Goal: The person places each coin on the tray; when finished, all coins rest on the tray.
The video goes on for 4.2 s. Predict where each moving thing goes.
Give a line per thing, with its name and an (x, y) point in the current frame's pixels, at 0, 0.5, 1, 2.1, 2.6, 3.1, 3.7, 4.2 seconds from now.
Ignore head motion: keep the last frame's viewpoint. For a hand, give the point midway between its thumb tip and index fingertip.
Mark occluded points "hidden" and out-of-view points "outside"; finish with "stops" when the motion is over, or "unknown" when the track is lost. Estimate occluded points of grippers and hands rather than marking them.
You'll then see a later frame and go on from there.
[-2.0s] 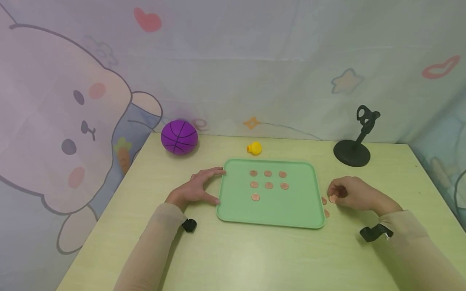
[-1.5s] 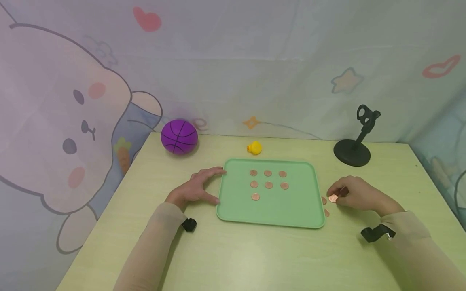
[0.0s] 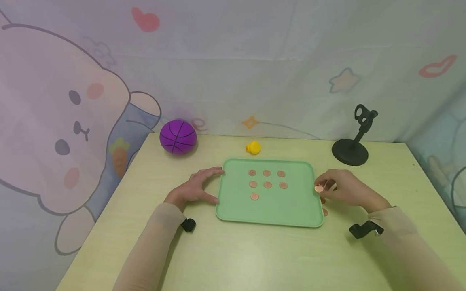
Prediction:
copper coin: (319, 188) (296, 190) (277, 194) (271, 197) stops
right hand: (310, 186) (290, 189) (273, 193) (268, 194) (285, 186) (311, 187) (313, 192) (312, 193)

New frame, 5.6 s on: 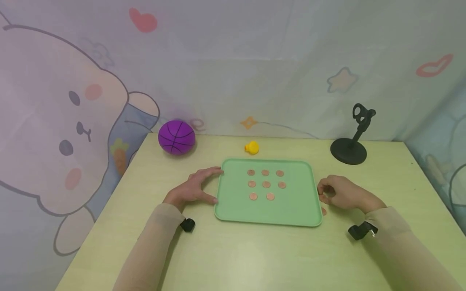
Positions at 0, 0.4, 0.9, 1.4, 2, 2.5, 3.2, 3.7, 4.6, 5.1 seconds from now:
copper coin: (321, 196) (321, 197) (323, 197) (324, 196) (326, 191) (308, 189) (287, 195) stops
right hand: (316, 194) (315, 195) (315, 194) (314, 193) (316, 190) (301, 188) (281, 194) (281, 194) (310, 192) (318, 200)

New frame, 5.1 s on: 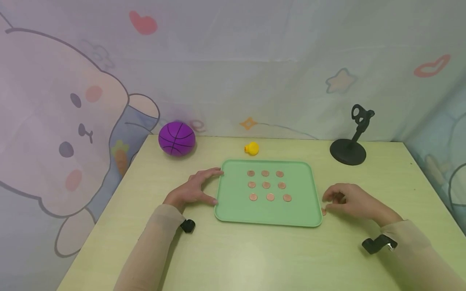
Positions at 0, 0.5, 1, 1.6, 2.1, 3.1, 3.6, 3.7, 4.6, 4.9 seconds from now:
copper coin: (324, 212) (324, 212) (324, 212) (323, 209) (323, 207) (324, 207) (326, 204) (326, 203) (327, 195) (310, 194)
right hand: (317, 200) (317, 208) (316, 207) (315, 204) (315, 205) (316, 203) (317, 200) (316, 200) (317, 193) (302, 194)

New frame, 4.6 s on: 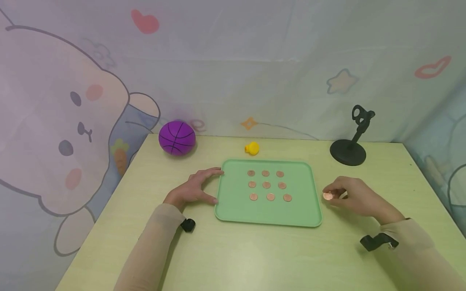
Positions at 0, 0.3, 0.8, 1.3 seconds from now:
copper coin: (328, 196) (310, 195) (270, 203) (257, 210)
right hand: (317, 193) (302, 194) (267, 202) (255, 207)

